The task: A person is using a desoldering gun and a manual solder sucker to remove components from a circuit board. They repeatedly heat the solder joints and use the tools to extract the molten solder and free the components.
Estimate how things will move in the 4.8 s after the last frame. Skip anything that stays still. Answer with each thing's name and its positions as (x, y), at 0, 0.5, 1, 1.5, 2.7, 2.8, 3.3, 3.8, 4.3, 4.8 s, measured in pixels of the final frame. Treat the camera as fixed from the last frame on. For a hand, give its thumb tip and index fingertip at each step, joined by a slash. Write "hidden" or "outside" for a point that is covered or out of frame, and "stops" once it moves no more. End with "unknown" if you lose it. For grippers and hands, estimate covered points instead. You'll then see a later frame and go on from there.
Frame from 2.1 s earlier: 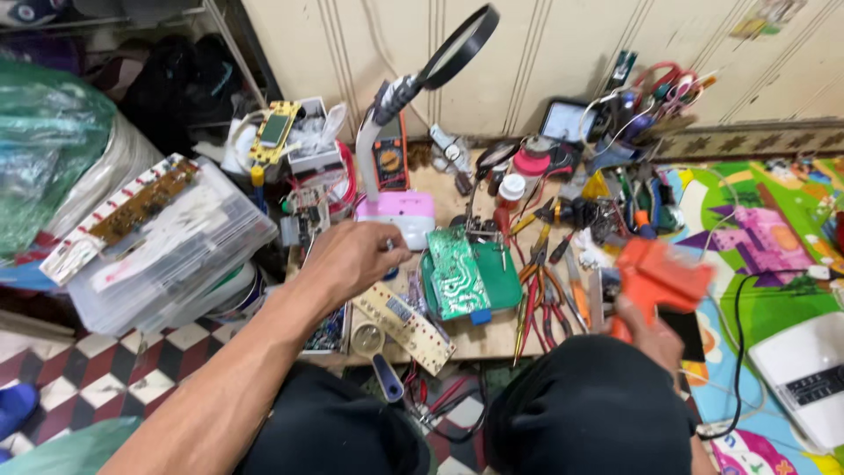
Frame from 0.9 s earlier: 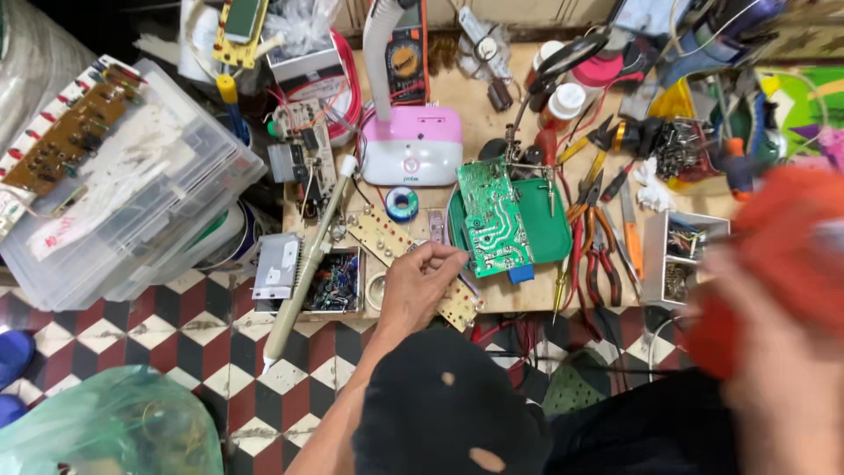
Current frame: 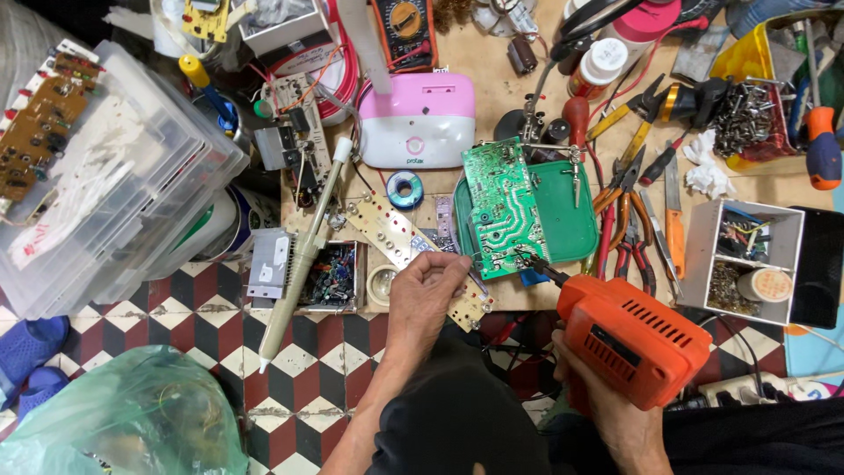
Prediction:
orange soldering gun: (628, 338) (625, 341) (619, 344) (609, 346) (602, 339) stops
right hand: (558, 337)/(574, 319) (553, 341)/(567, 324) (549, 344)/(559, 358) (544, 346)/(553, 359) (538, 340)/(548, 350) (538, 340)/(546, 343) (537, 340)/(547, 334) (540, 342)/(548, 353) (538, 343)/(547, 340) (539, 342)/(549, 340)

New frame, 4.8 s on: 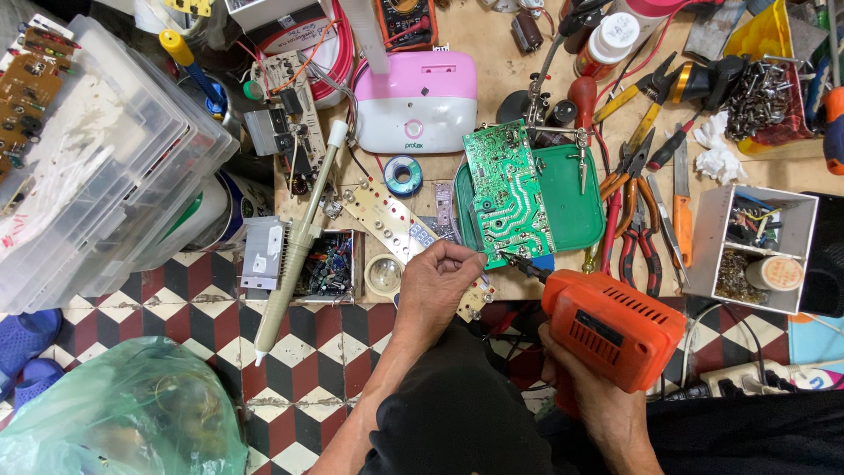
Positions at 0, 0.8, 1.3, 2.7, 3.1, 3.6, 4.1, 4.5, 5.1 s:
right hand: (544, 331)/(554, 329) (542, 330)/(555, 348) (549, 330)/(556, 315) (547, 328)/(555, 352) (547, 329)/(552, 331) (546, 326)/(552, 338) (547, 326)/(552, 348) (546, 325)/(553, 359) (546, 325)/(553, 359)

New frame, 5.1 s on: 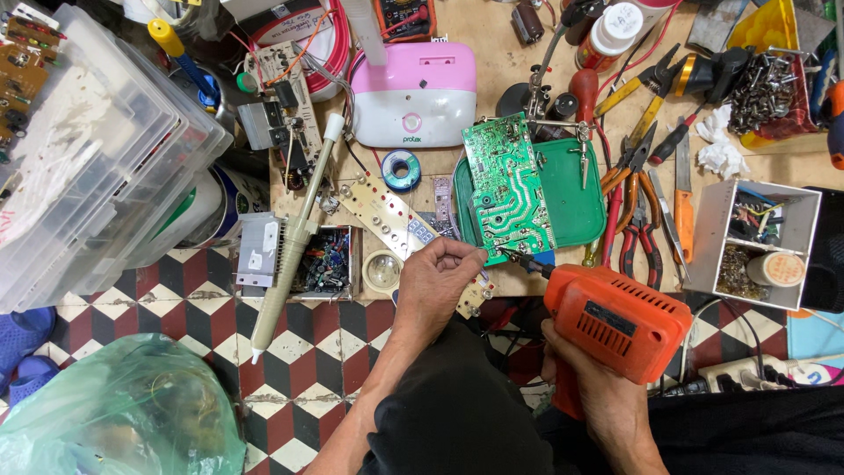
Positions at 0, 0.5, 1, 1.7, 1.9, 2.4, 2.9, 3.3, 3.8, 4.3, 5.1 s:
orange soldering gun: (615, 322) (615, 323) (615, 323) (629, 322) (630, 322) (629, 327) (626, 326) (623, 323) (623, 323) (623, 324) (787, 232)
left hand: (484, 253)/(480, 260) (484, 253)/(480, 261) (484, 253)/(481, 260) (481, 253)/(476, 259) (481, 254)/(475, 259) (480, 257)/(476, 261) (477, 253)/(473, 256) (472, 250)/(469, 252) (477, 254)/(472, 257) (481, 254)/(476, 259) (465, 261)/(463, 257)
right hand: (547, 322)/(553, 357) (547, 322)/(554, 356) (547, 323)/(551, 348) (562, 322)/(555, 337) (563, 322)/(555, 337) (563, 328)/(558, 342) (559, 329)/(555, 343) (558, 327)/(553, 343) (559, 328)/(553, 343) (559, 327)/(554, 345) (749, 213)/(728, 211)

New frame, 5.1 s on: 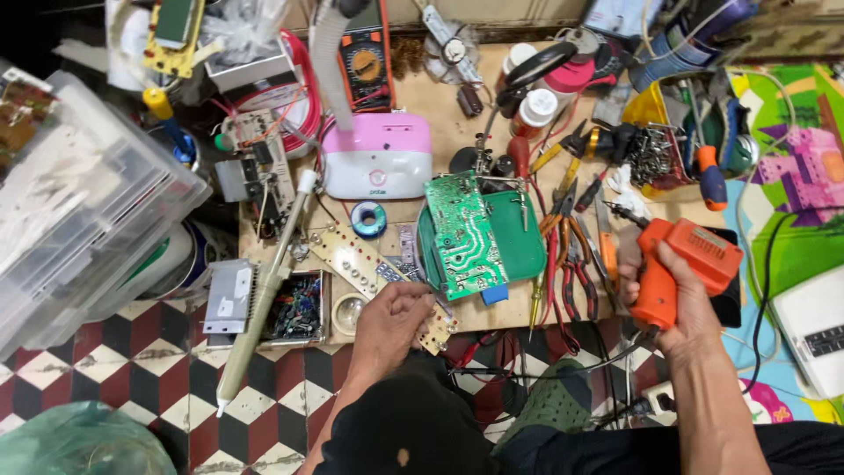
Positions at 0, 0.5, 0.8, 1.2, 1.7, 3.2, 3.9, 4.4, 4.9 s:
orange soldering gun: (683, 261) (678, 264) (678, 264) (678, 264) (678, 264) (678, 264) (678, 264) (685, 259) (733, 274)
left hand: (431, 297)/(428, 294) (442, 297)/(441, 284) (436, 292)/(438, 285) (438, 293)/(444, 283) (438, 297)/(443, 285) (438, 296)/(440, 285) (435, 320)/(438, 301) (446, 315)/(445, 308) (439, 323)/(444, 312)
right hand: (653, 246)/(639, 247) (547, 295)/(548, 288) (502, 280)/(504, 277) (493, 282)/(501, 275) (488, 287)/(500, 274) (488, 286)/(502, 271) (647, 285)/(654, 277) (658, 273)/(656, 270) (676, 299)/(670, 303)

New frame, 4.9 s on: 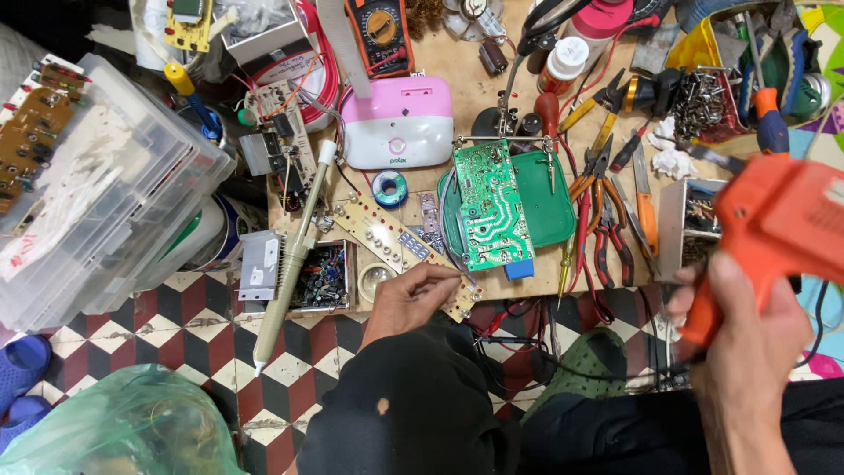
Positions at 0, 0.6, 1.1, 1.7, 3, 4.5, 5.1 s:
orange soldering gun: (781, 227) (601, 296) (594, 298) (592, 299) (590, 299) (620, 303) (612, 315)
left hand: (455, 289)/(460, 278) (456, 261)/(456, 261) (461, 261)/(459, 263) (462, 262)/(460, 263) (461, 261)/(460, 265) (456, 263)/(454, 264) (462, 273)/(460, 272)
right hand: (712, 258)/(705, 262) (551, 317)/(549, 339) (550, 322)/(539, 334) (548, 323)/(543, 342) (548, 322)/(542, 341) (570, 322)/(550, 334) (567, 337)/(547, 347)

